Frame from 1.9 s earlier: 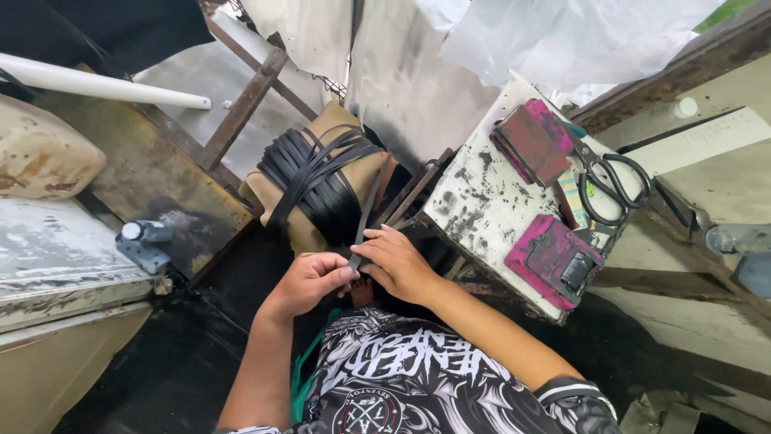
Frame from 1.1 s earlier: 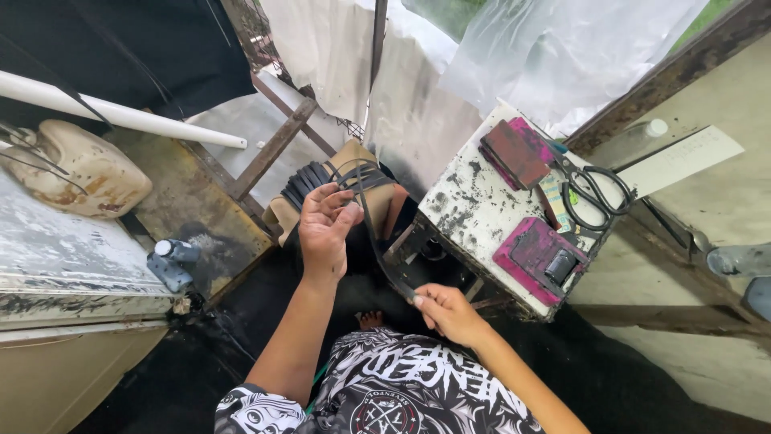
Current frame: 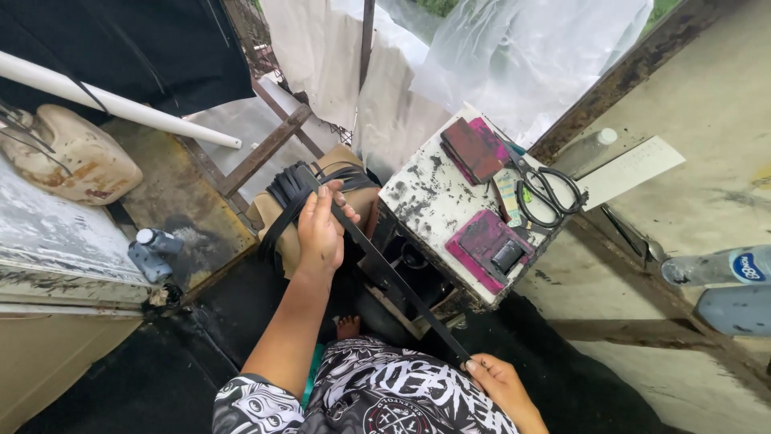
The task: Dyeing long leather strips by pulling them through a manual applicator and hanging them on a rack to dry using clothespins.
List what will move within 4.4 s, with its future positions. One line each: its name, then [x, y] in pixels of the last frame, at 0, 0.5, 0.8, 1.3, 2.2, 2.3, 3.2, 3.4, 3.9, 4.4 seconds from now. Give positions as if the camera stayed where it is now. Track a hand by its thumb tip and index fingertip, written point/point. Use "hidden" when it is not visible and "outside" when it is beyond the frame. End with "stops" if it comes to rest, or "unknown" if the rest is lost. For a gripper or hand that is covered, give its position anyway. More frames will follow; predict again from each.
black leather strip: [398, 283] [414, 283] [514, 322] [476, 309] [480, 319] [476, 322] [495, 332] [466, 310] [466, 296] [452, 289]
pink dye applicator with roller: [490, 251] [490, 251] [490, 251] [490, 251] [488, 245] [486, 244] [485, 233] [485, 233] [488, 242] [492, 245]
left hand: [322, 187]/[341, 184] [389, 204]/[411, 203] [512, 329]/[499, 333] [450, 299]/[452, 291] [450, 281]/[466, 230] [453, 282]/[465, 231] [458, 285]/[487, 235] [459, 277]/[485, 235] [452, 269]/[472, 230] [437, 268]/[457, 212]
right hand: [469, 362]/[461, 369] [469, 365]/[463, 356] [510, 356]/[534, 302] [523, 336]/[516, 324] [485, 265]/[512, 231] [484, 264]/[511, 230] [484, 268]/[513, 229] [483, 269]/[511, 229] [487, 267]/[514, 229] [468, 325]/[464, 315]

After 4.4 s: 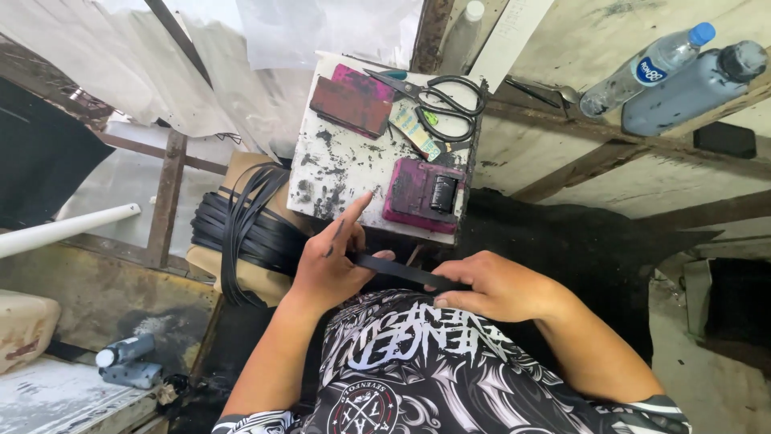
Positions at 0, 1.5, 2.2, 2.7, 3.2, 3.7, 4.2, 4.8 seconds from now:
black leather strip: [404, 271] [369, 149] [409, 132] [379, 130] [344, 163] [415, 179] [435, 187] [453, 191]
left hand: [381, 255]/[365, 193] [270, 157]/[262, 159] [358, 141]/[352, 144] [310, 131]/[302, 135] [262, 145]/[258, 147] [414, 185]/[414, 168] [425, 186]/[425, 180] [427, 187]/[428, 181]
right hand: [435, 301]/[428, 289] [477, 208]/[472, 195] [438, 190]/[448, 193] [442, 192]/[443, 180] [437, 190]/[438, 192] [439, 187]/[440, 192] [450, 190]/[452, 195] [493, 197]/[497, 206]

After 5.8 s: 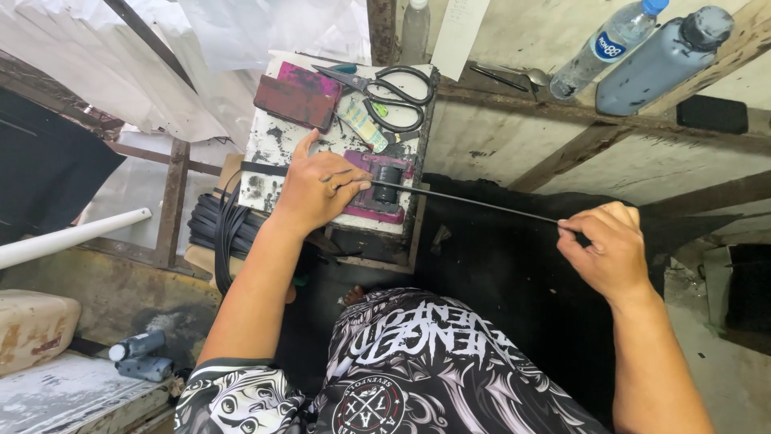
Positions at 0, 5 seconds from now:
black leather strip: [458, 199] [549, 273]

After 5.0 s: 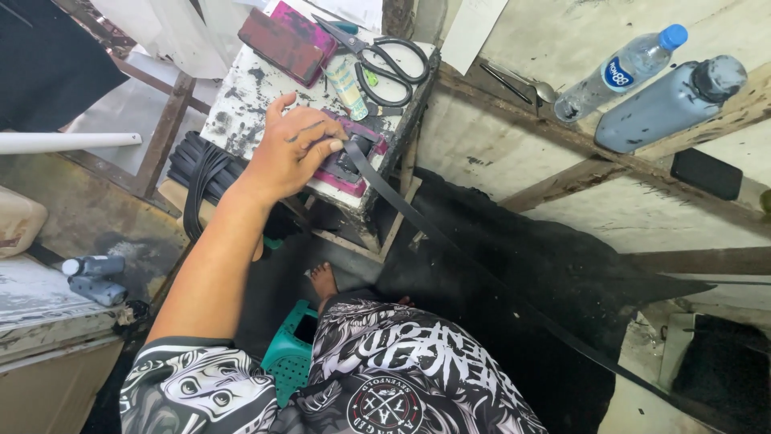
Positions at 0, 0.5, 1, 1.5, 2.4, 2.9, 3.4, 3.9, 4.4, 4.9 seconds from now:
black leather strip: [494, 283] [510, 304] [562, 334] [556, 355] outside outside outside outside outside outside
left hand: [344, 141]/[339, 137] [370, 153]/[367, 150] [495, 136]/[481, 130] outside/[750, 229] outside outside outside unknown

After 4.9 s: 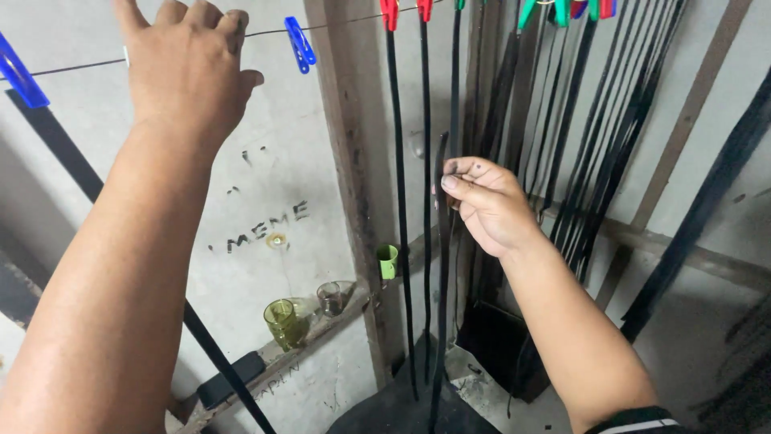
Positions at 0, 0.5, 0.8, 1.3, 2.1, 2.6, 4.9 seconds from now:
black leather strip: [442, 289] [402, 256] [393, 257] [365, 236] [353, 226] [359, 226] [284, 347]
blue clothespin: [300, 45] [309, 62] [316, 47] [303, 20] [307, 34] [323, 29] hidden
left hand: [261, 79]/[230, 32] [278, 61]/[304, 20] [311, 58]/[292, 23] outside [313, 5]/[291, 37] [334, 6]/[306, 24] outside
right hand: [445, 183]/[445, 170] [394, 146]/[389, 135] [378, 139]/[374, 130] [338, 119]/[338, 105] [324, 94]/[325, 81] [350, 192]/[357, 168] unknown

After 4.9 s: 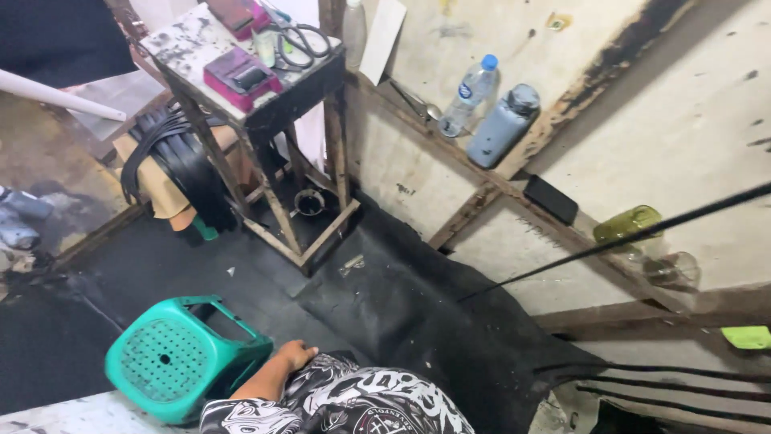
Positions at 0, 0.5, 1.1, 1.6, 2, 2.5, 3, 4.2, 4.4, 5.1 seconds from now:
black leather strip: hidden hidden hidden hidden hidden [158, 117] [130, 82] [131, 71] [134, 96] [189, 129]
left hand: [321, 347]/[307, 353] [229, 308]/[229, 326] [199, 305]/[213, 324] [151, 158]/[154, 163] [151, 136]/[147, 136] [146, 130]/[146, 134] [132, 105]/[145, 107] outside outside [178, 131]/[202, 130]

